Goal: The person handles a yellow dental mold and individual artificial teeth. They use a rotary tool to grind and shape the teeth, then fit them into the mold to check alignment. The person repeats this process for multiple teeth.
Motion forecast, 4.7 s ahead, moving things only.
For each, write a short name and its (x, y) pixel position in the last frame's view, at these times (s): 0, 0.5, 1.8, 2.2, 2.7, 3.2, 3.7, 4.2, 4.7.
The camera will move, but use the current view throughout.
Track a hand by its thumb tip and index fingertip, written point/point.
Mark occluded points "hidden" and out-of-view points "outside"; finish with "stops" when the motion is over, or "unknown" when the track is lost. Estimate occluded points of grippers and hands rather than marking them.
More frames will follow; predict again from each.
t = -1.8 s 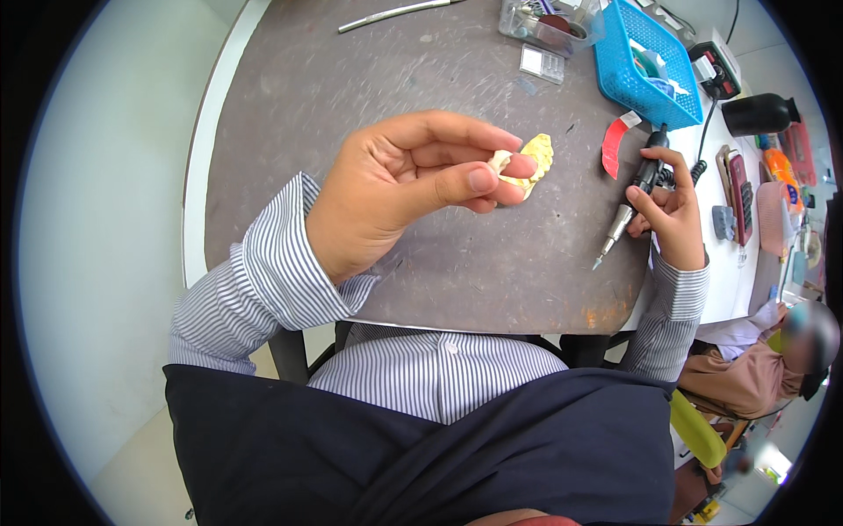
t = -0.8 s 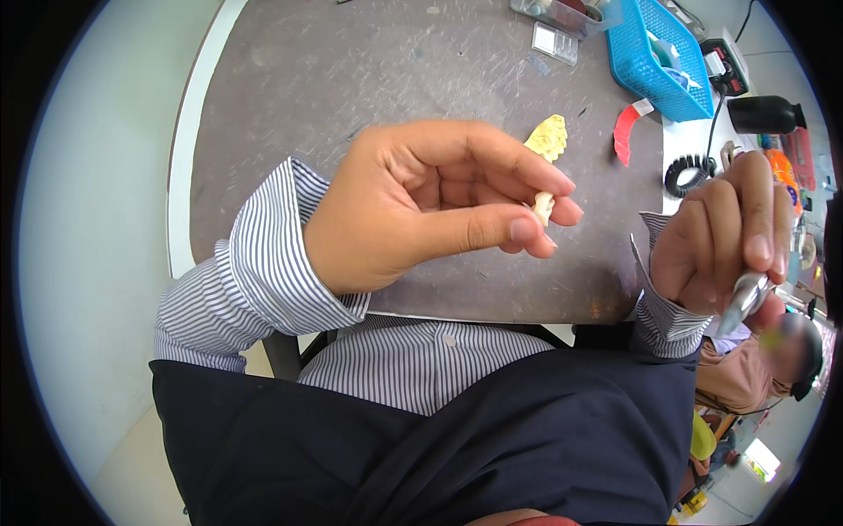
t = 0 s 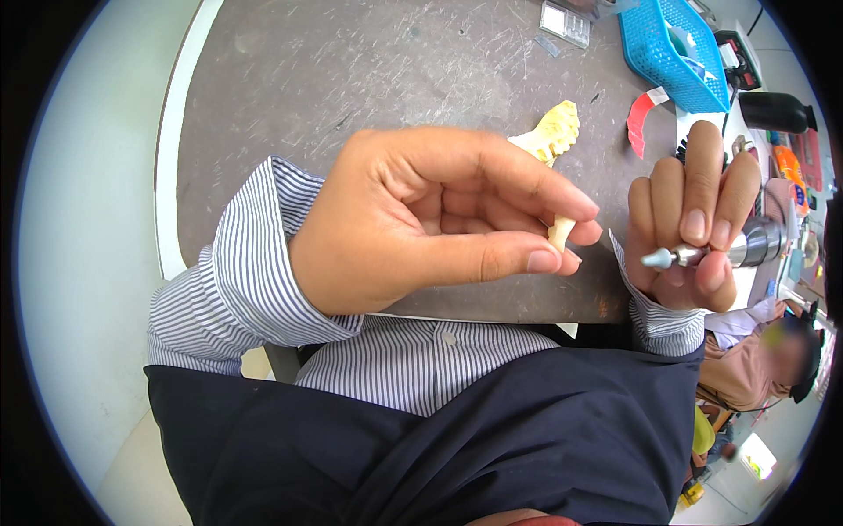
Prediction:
black and silver rotary tool: (732, 249) (681, 295) (675, 288) (680, 271) (682, 268) (680, 277) (684, 276) (682, 282) (680, 283)
left hand: (528, 264)/(571, 207) (520, 257)/(563, 210) (522, 258)/(561, 211) (531, 246)/(568, 201) stops
right hand: (706, 298)/(723, 247) (627, 311)/(662, 285) (612, 304)/(653, 278) (623, 294)/(659, 261) (624, 288)/(662, 257) (617, 289)/(660, 267) (625, 294)/(666, 266) (622, 302)/(663, 275) (616, 302)/(659, 274)

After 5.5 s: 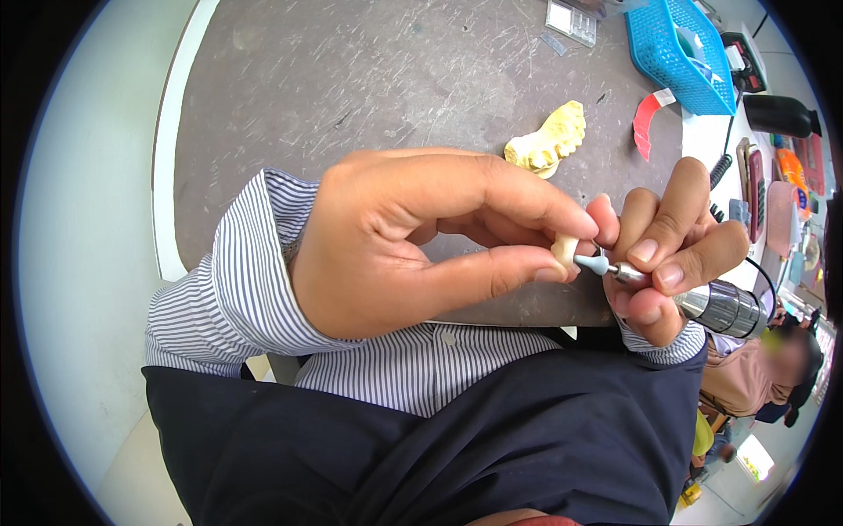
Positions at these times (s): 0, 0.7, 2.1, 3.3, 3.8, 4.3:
small ivory artificial tooth: (564, 251) (560, 249) (537, 171) (552, 215) (553, 232) (554, 236)
black and silver rotary tool: (688, 296) (685, 302) (706, 259) (684, 285) stops
left hand: (524, 270)/(561, 225) (518, 270)/(559, 219) (517, 165)/(553, 151) (518, 243)/(558, 185) (511, 261)/(554, 207) (505, 260)/(555, 210)
right hand: (628, 325)/(670, 288) (618, 323)/(662, 292) (654, 243)/(680, 221) (614, 294)/(664, 261) (614, 301)/(662, 268) (618, 310)/(663, 274)

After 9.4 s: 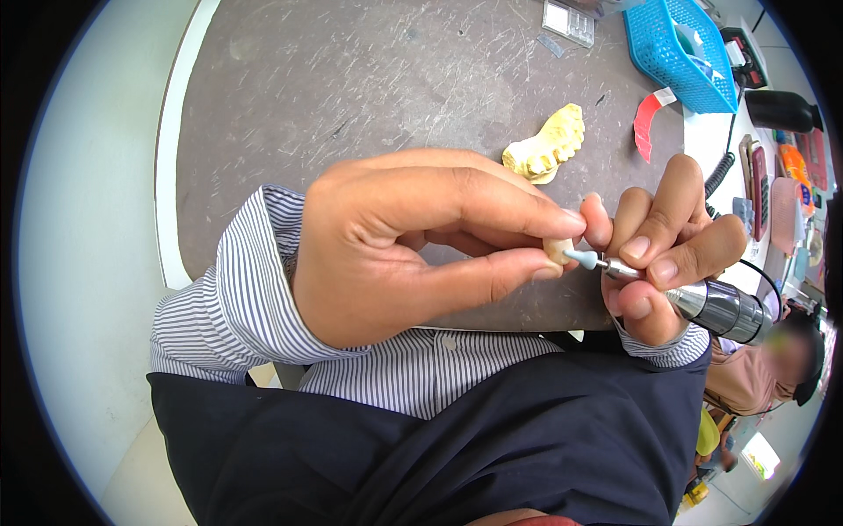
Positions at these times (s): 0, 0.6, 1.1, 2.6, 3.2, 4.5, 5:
small ivory artificial tooth: (557, 250) (558, 249) (558, 246) (551, 234) (500, 146) (555, 208) (603, 163)
black and silver rotary tool: (685, 295) (685, 299) (687, 293) (712, 243) (707, 181) (614, 208) (614, 208)
left hand: (511, 271)/(553, 226) (516, 272)/(560, 226) (517, 271)/(561, 224) (510, 256)/(557, 210) (494, 167)/(514, 125) (539, 213)/(567, 120) (514, 190)/(563, 142)
right hand: (611, 316)/(662, 282) (616, 319)/(665, 283) (620, 317)/(667, 277) (688, 222)/(697, 209) (641, 181)/(691, 142) (570, 215)/(563, 196) (613, 182)/(600, 142)

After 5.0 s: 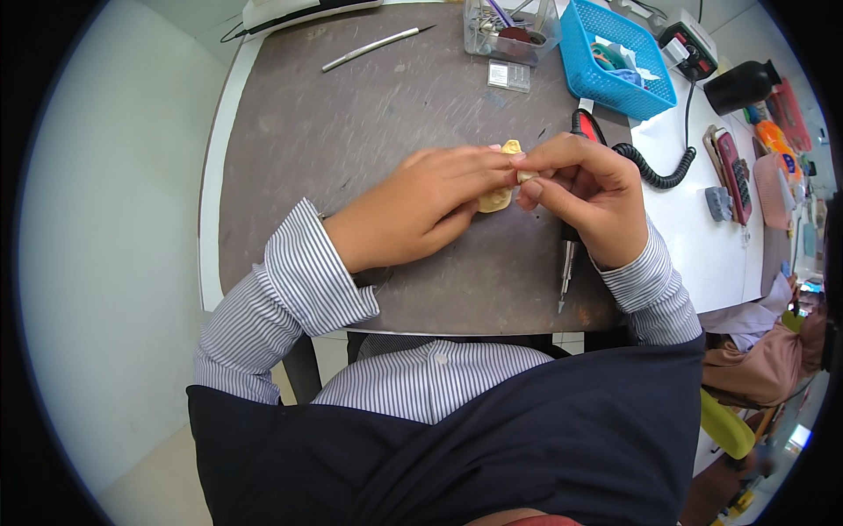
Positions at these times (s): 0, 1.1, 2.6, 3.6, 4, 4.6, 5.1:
small ivory artificial tooth: (526, 176) (513, 181) (500, 188) (496, 178) (503, 174) (490, 238) (492, 248)
yellow dental mold: (498, 184) (486, 201) (483, 196) (477, 191) (482, 186) (475, 225) (481, 234)
left hand: (476, 215)/(508, 172) (468, 211)/(470, 188) (472, 209)/(473, 187) (455, 219)/(467, 166) (457, 222)/(468, 159) (462, 253)/(489, 190) (474, 262)/(494, 199)
right hand: (536, 188)/(520, 162) (524, 190)/(515, 167) (510, 199)/(517, 181) (514, 220)/(506, 170) (516, 218)/(513, 151) (518, 238)/(511, 195) (511, 240)/(519, 206)

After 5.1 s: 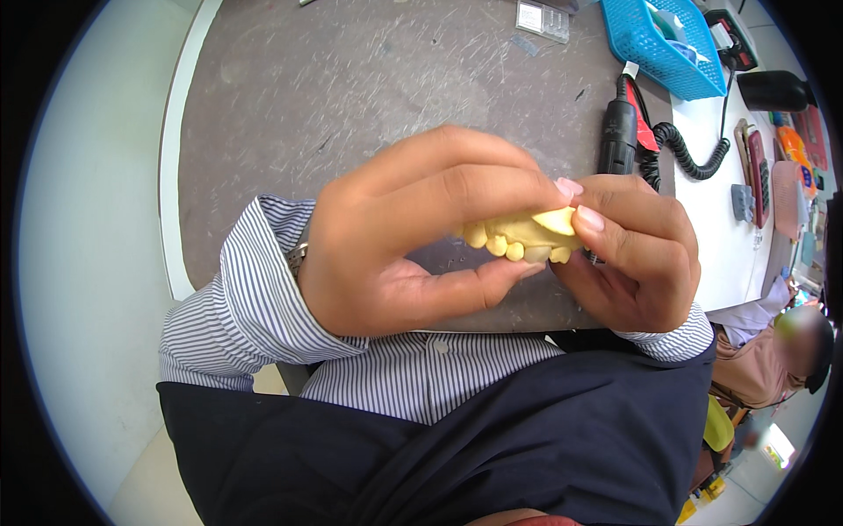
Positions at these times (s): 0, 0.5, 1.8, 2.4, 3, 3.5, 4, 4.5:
small ivory artificial tooth: (536, 254) (550, 193) (556, 195) (549, 189) (547, 190) (548, 202) (529, 221) (530, 235)
yellow dental mold: (522, 231) (507, 173) (536, 209) (538, 204) (537, 204) (534, 211) (538, 191) (542, 212)
left hand: (508, 267)/(551, 190) (523, 220)/(528, 140) (505, 263)/(538, 167) (512, 253)/(540, 150) (509, 256)/(524, 123) (492, 255)/(531, 181) (509, 241)/(537, 159) (499, 253)/(541, 168)
right hand: (551, 236)/(588, 208) (543, 240)/(573, 164) (546, 253)/(587, 165) (546, 248)/(587, 162) (544, 248)/(581, 155) (543, 241)/(581, 160) (555, 224)/(569, 209) (560, 242)/(575, 238)

